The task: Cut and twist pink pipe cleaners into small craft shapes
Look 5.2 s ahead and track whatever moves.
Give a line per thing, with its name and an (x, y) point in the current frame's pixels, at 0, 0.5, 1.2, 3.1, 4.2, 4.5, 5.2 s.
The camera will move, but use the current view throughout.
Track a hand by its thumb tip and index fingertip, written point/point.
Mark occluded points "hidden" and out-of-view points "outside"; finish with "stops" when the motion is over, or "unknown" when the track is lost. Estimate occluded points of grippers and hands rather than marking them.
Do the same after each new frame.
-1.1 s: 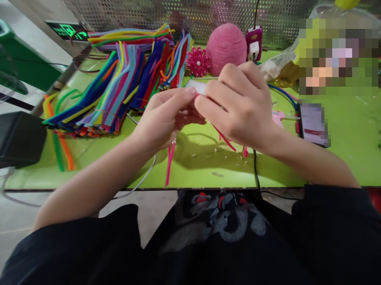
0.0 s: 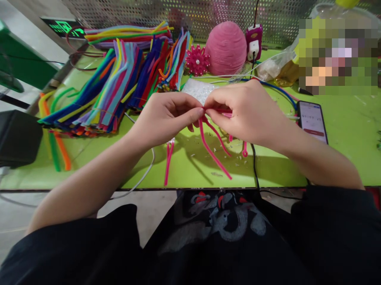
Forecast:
bunch of long pink pipe cleaners twisted together: (202, 116) (201, 116) (195, 113) (214, 63) (223, 72) (225, 79) (225, 83)
left hand: (208, 115)/(206, 116) (205, 108)/(199, 116) (196, 103)/(189, 112) (216, 59)/(200, 67) (234, 79)/(216, 81) (228, 84)/(219, 82) (230, 86)/(218, 90)
right hand: (211, 109)/(208, 116) (200, 110)/(207, 116) (180, 96)/(201, 116) unknown

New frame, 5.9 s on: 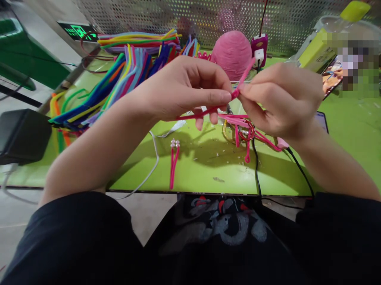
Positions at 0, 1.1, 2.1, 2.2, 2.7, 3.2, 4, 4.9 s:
bunch of long pink pipe cleaners twisted together: (235, 93) (234, 101) (242, 95) (241, 96) (243, 104) (239, 92) (239, 92) (244, 92)
left hand: (238, 103)/(230, 103) (233, 102)/(230, 102) (238, 95)/(241, 85) (236, 94)/(236, 95) (244, 104)/(229, 123) unknown
right hand: (236, 103)/(234, 102) (236, 103)/(234, 101) (245, 103)/(235, 97) (246, 104)/(236, 98) (241, 111)/(254, 105) (238, 95)/(235, 94) (229, 99)/(240, 105) (244, 89)/(241, 94)

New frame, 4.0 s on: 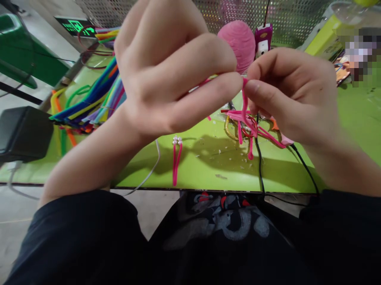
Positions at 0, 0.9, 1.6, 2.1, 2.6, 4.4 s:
left hand: (228, 74)/(221, 84) (245, 87)/(240, 91) (241, 81)/(238, 87) (240, 99)/(240, 93) (262, 95)/(245, 84) (265, 82)/(242, 89)
right hand: (236, 91)/(247, 97) (251, 79)/(247, 85) (249, 79)/(260, 68) (239, 93)/(263, 88) (248, 78)/(271, 84) (249, 101)/(239, 92)

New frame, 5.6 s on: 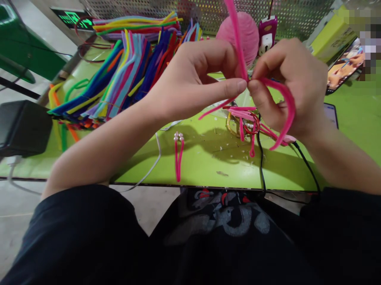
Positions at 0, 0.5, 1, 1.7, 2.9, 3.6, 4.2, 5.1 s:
bunch of long pink pipe cleaners twisted together: (247, 82) (244, 88) (240, 90) (243, 91) (242, 80) (224, 129) stops
left hand: (255, 88)/(237, 92) (240, 96)/(240, 99) (250, 100)/(238, 100) (252, 103)/(237, 102) (229, 91)/(228, 95) (225, 133)/(220, 136) (224, 132)/(217, 134) (231, 135)/(218, 135)
right hand: (249, 89)/(252, 89) (244, 91)/(232, 77) (246, 100)/(235, 103) (249, 101)/(252, 91) (271, 71)/(272, 46) (219, 130)/(225, 136) (220, 138)/(230, 145) (244, 122)/(237, 113)

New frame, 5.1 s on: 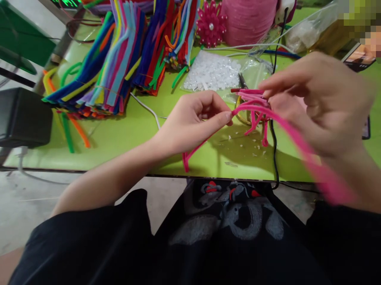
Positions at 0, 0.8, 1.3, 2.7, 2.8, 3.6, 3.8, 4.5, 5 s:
bunch of long pink pipe cleaners twisted together: (234, 113) (236, 108) (242, 116) (238, 116) (238, 117) (241, 119) (242, 122) (241, 129) (244, 123)
left hand: (245, 120)/(229, 121) (242, 105)/(225, 117) (239, 131)/(237, 99) (246, 113)/(238, 109) (241, 115)/(239, 110) (239, 123)/(239, 119) (242, 135)/(247, 126) (248, 119)/(238, 129) (246, 124)/(239, 129)
right hand: (264, 102)/(255, 90) (234, 116)/(229, 102) (243, 113)/(229, 112) (238, 121)/(242, 102) (239, 122)/(238, 99) (235, 126)/(238, 114) (236, 129)/(237, 113) (240, 128)/(241, 125) (241, 125)/(253, 121)

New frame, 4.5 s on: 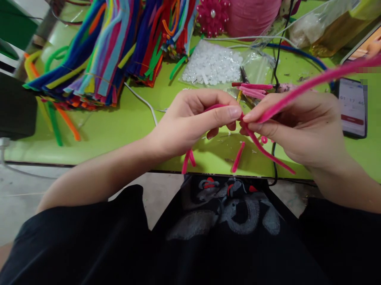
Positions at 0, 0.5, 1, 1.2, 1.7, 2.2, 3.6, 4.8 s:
bunch of long pink pipe cleaners twisted together: (244, 123) (247, 118) (249, 129) (252, 140) (251, 135) (253, 142) (244, 129) (242, 124)
left hand: (252, 114)/(240, 124) (250, 118)/(241, 124) (245, 136)/(246, 140) (248, 142)/(245, 147) (245, 138)/(237, 144) unknown
right hand: (242, 123)/(245, 120) (243, 120)/(256, 116) (238, 126)/(248, 126) (240, 136)/(244, 139) (242, 138)/(254, 133) (257, 145)/(254, 151) (248, 127)/(240, 127) (248, 128)/(246, 133)

